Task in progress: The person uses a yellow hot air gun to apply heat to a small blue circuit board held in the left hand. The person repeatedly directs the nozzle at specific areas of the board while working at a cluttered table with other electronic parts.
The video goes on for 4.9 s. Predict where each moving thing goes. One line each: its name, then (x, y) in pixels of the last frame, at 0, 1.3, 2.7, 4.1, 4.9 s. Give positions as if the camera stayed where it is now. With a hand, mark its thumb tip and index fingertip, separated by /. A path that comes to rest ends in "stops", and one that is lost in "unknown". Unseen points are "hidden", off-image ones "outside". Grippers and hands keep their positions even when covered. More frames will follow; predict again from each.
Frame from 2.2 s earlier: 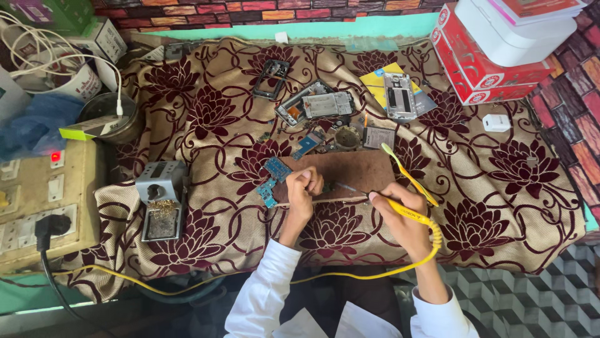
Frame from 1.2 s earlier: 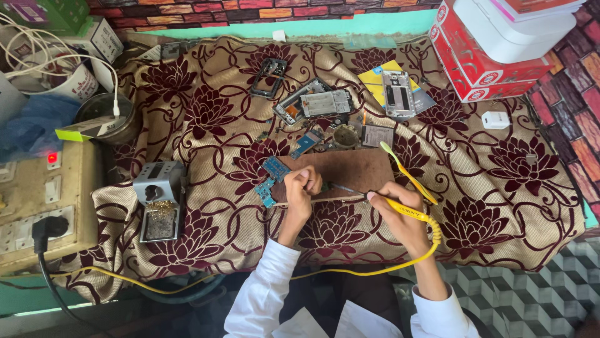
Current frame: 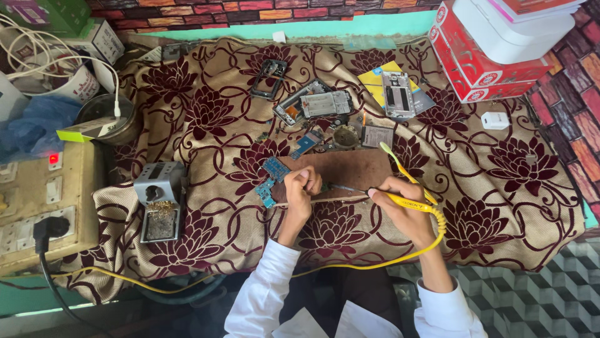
right hand: (372, 193)/(380, 200) (376, 184)/(384, 193) (377, 186)/(384, 195) (381, 185)/(392, 197) (382, 186)/(390, 197)

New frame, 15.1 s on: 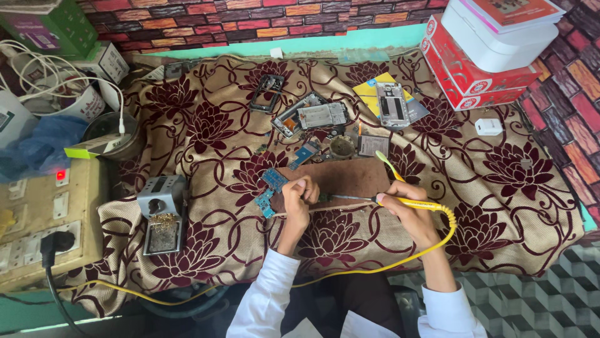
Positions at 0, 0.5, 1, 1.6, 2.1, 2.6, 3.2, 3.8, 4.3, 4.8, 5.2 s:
yellow soldering iron: (398, 201) (399, 201) (399, 202) (402, 202) (400, 202) (396, 202) (398, 202) (399, 200) (398, 200) (396, 202) (376, 208)
right hand: (381, 198)/(387, 207) (381, 198)/(388, 207) (380, 199)/(388, 209) (383, 198)/(392, 208) (382, 198)/(390, 208) (378, 199)/(386, 208) (380, 199)/(389, 209) (381, 195)/(391, 208) (381, 197)/(390, 208) (378, 199)/(387, 208) (361, 205)/(374, 211)

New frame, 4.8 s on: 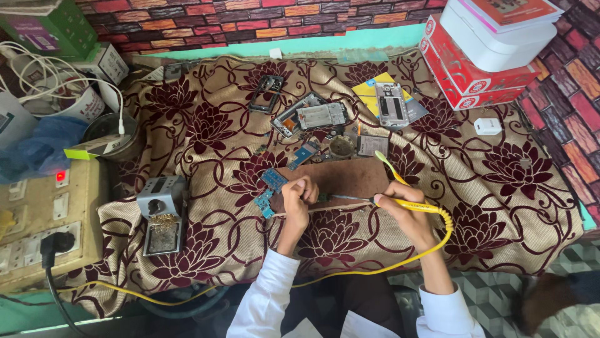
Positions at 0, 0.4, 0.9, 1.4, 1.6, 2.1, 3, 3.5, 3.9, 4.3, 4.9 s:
yellow soldering iron: (396, 202) (376, 208) (367, 185) (395, 191) (390, 194) (377, 194) (371, 195) (391, 214) (390, 218) (386, 238) (387, 237)
right hand: (378, 199)/(386, 208) (360, 205)/(374, 212) (353, 183)/(368, 190) (377, 188)/(386, 197) (373, 190)/(383, 199) (362, 192)/(373, 198) (356, 190)/(370, 197) (372, 206)/(382, 216) (373, 209)/(382, 217) (368, 230)/(376, 237) (369, 228)/(375, 234)

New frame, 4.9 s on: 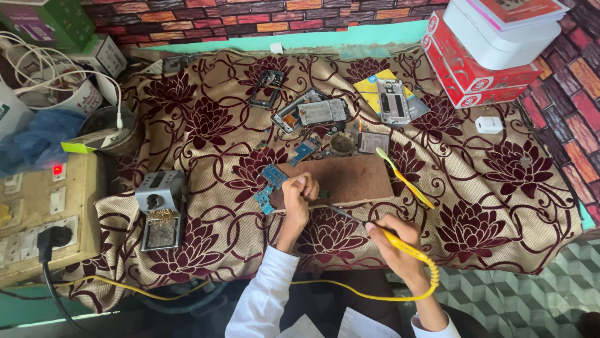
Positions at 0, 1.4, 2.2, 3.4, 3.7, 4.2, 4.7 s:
yellow soldering iron: (387, 236) (396, 235) (393, 233) (384, 215) stops
right hand: (370, 226)/(375, 232) (380, 225)/(386, 231) (377, 222)/(383, 231) (368, 206)/(376, 215) stops

